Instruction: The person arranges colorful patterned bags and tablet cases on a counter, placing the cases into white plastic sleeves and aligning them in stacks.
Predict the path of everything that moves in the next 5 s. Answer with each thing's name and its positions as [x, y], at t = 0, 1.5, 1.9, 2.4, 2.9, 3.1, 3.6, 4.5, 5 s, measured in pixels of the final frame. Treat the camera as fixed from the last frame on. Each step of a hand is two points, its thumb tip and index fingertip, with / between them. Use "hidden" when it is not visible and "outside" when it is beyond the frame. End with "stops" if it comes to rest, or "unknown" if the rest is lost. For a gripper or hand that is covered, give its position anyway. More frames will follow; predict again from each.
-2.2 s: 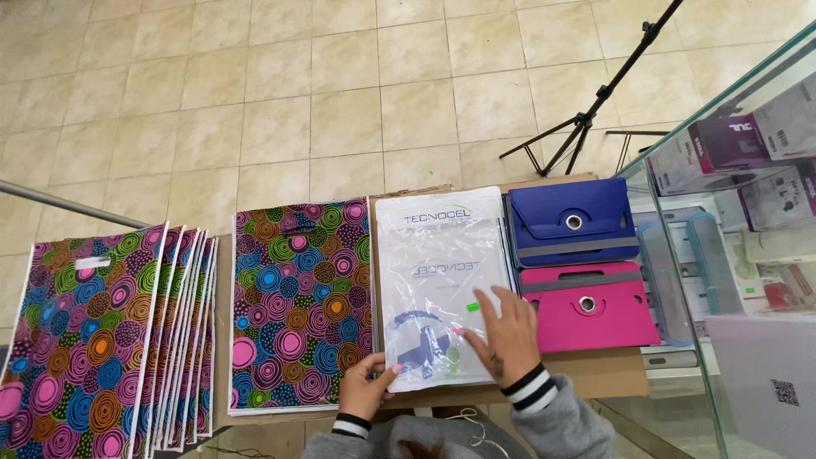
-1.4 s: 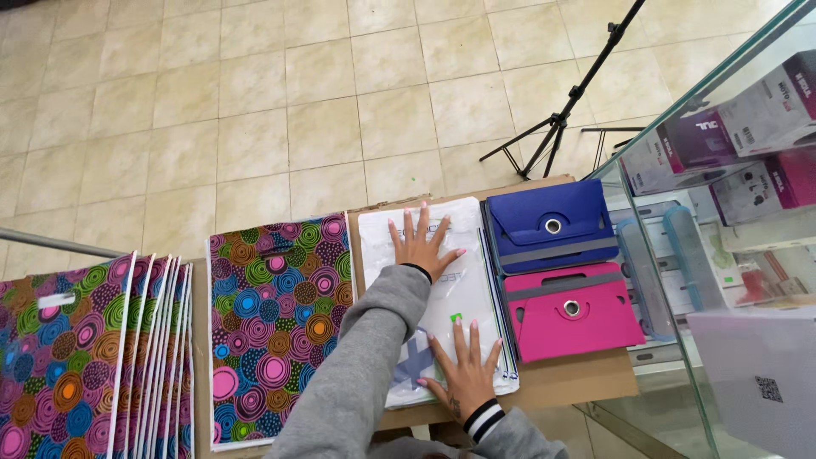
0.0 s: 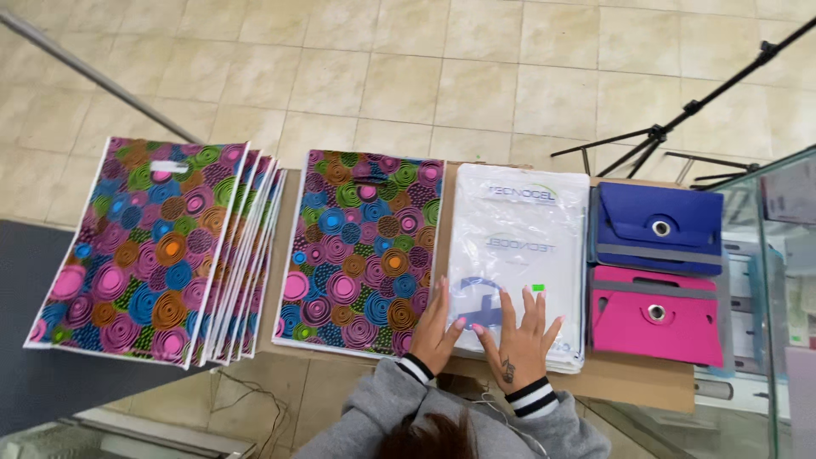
colorful circle-patterned bag: [138, 249] [138, 249] [160, 248] [124, 249] [281, 214] [378, 173] [416, 220] [374, 231] [344, 254]
left hand: [463, 320]/[445, 278] [225, 376]/[233, 357] [102, 242]/[93, 215] [16, 229]/[5, 206] [112, 208]/[91, 183] [240, 263]/[246, 234] [339, 275]/[334, 266] [311, 292]/[306, 274] [281, 298]/[279, 283]
right hand: [476, 327]/[502, 291] [330, 335]/[329, 293] [223, 273]/[244, 263] [215, 284]/[230, 294] [302, 275]/[319, 246] [403, 268]/[424, 242] [419, 289]/[436, 273] [505, 262]/[534, 251] [468, 265]/[491, 240]

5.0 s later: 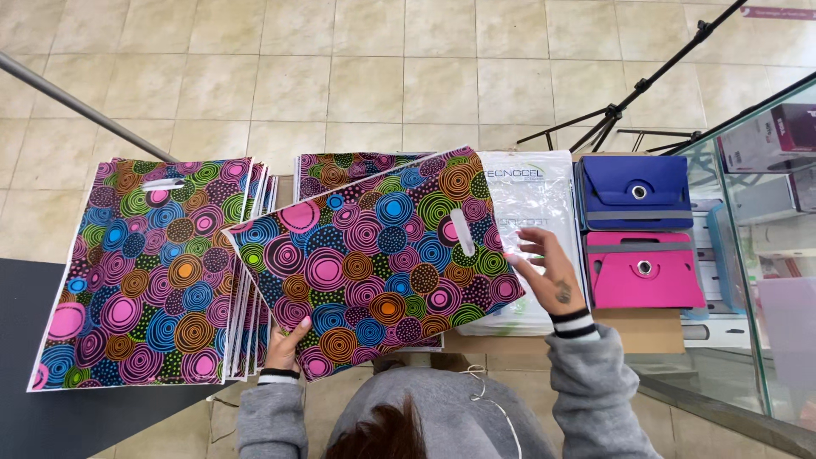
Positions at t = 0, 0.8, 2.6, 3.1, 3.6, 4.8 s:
colorful circle-patterned bag: [376, 261] [419, 272] [373, 248] [369, 247] [370, 246] [371, 214]
white Tecnocel plastic sleeve: hidden hidden hidden hidden [556, 253] [387, 286]
pink tablet case: hidden hidden hidden hidden [480, 267] [357, 292]
left hand: [308, 315]/[302, 300] [296, 304]/[310, 304] [375, 328]/[379, 353] [390, 328]/[403, 358] [383, 333]/[408, 363] [337, 313]/[302, 296]
right hand: [507, 257]/[523, 230] [514, 262]/[504, 272] unknown

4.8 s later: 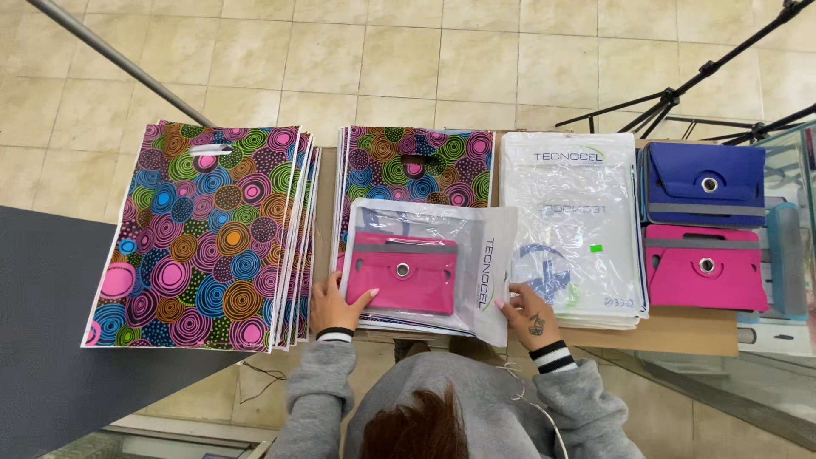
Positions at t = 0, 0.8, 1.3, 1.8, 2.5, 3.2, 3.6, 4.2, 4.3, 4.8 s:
white Tecnocel plastic sleeve: [427, 268] [411, 263] stops
left hand: [376, 292]/[340, 273] [477, 288]/[468, 300] [471, 286]/[465, 300] [463, 285]/[455, 301] [467, 286]/[457, 298] [463, 277]/[462, 297] [455, 279]/[456, 299] [461, 279]/[459, 300] stops
right hand: [498, 300]/[506, 287] [473, 304]/[474, 291] [473, 300]/[479, 283] [468, 289]/[461, 301] [472, 298]/[472, 308] [467, 292]/[459, 297] [464, 288]/[458, 308] [467, 279]/[464, 310] [473, 281]/[468, 309] [472, 283]/[469, 305]

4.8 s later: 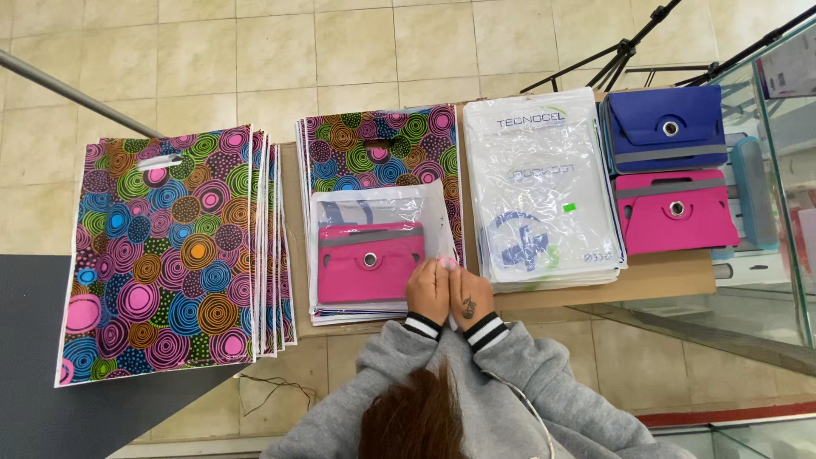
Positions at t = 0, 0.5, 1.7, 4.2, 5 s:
white Tecnocel plastic sleeve: [384, 249] [387, 250] [396, 261] [385, 168] [546, 191]
pink tablet case: [370, 261] [370, 261] [370, 266] [688, 221] [682, 221]
left hand: [443, 260]/[441, 278] [423, 258]/[419, 282] [494, 291]/[473, 304] [319, 215]/[300, 201] [502, 272]/[490, 286]
right hand: [450, 264]/[451, 286] [462, 262]/[478, 272] [418, 273]/[416, 265] [607, 224]/[633, 202] [595, 184]/[615, 158]

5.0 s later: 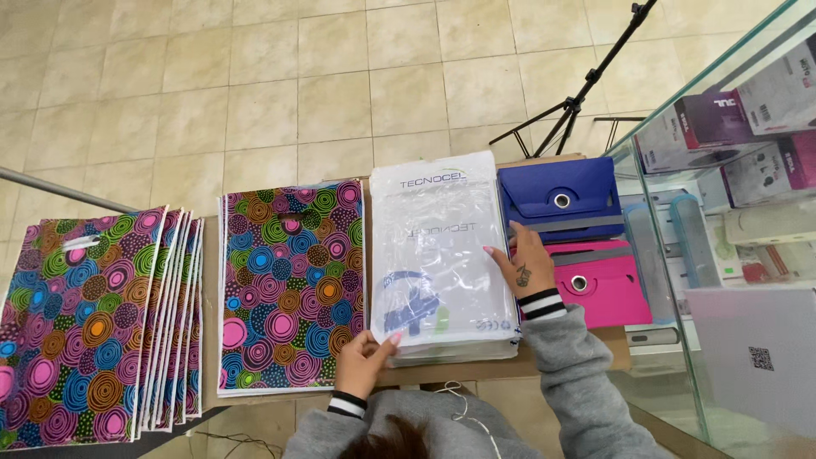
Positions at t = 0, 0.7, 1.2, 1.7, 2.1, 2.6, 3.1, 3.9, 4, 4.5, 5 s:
left hand: [395, 338]/[385, 351] [402, 290]/[385, 294] [469, 210]/[453, 168] [469, 209]/[451, 169] [458, 176]/[443, 169] [360, 182]/[361, 168] [260, 322]/[228, 304] [259, 334]/[231, 318] stops
right hand: [487, 249]/[512, 221] [412, 339]/[430, 287] [407, 339]/[429, 287] [413, 339]/[435, 295] [451, 382]/[462, 386] [441, 392]/[452, 396] [313, 305]/[322, 281] [345, 251]/[364, 243] [343, 253]/[364, 241] [307, 253]/[333, 223] [283, 217]/[307, 186]

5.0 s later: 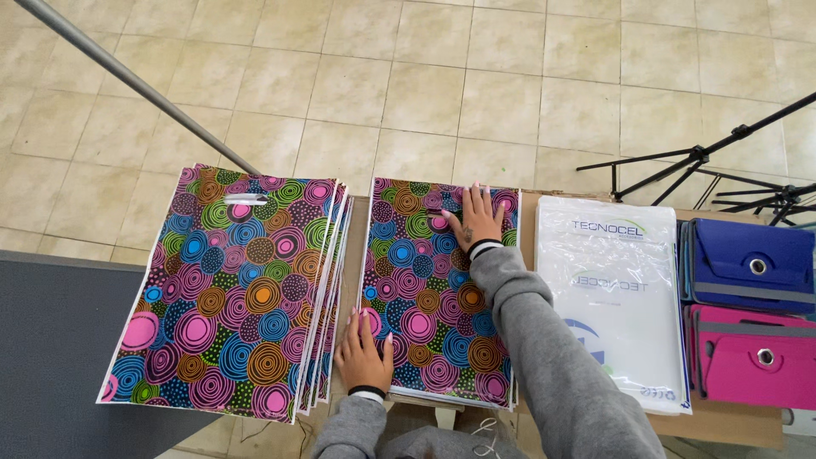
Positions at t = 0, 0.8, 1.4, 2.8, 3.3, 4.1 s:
colorful circle-patterned bag: [224, 288] [224, 288] [224, 288] [248, 283] [262, 268] [523, 233]
left hand: [392, 336]/[366, 309] [392, 343]/[366, 312] [379, 347]/[360, 319] [164, 289]/[153, 267] [155, 257]/[147, 247] [333, 353]/[312, 308]
right hand: [440, 215]/[462, 188] [463, 389]/[476, 348] [452, 387]/[474, 350] [303, 326]/[317, 299] [316, 301]/[330, 306] [527, 341]/[537, 323]

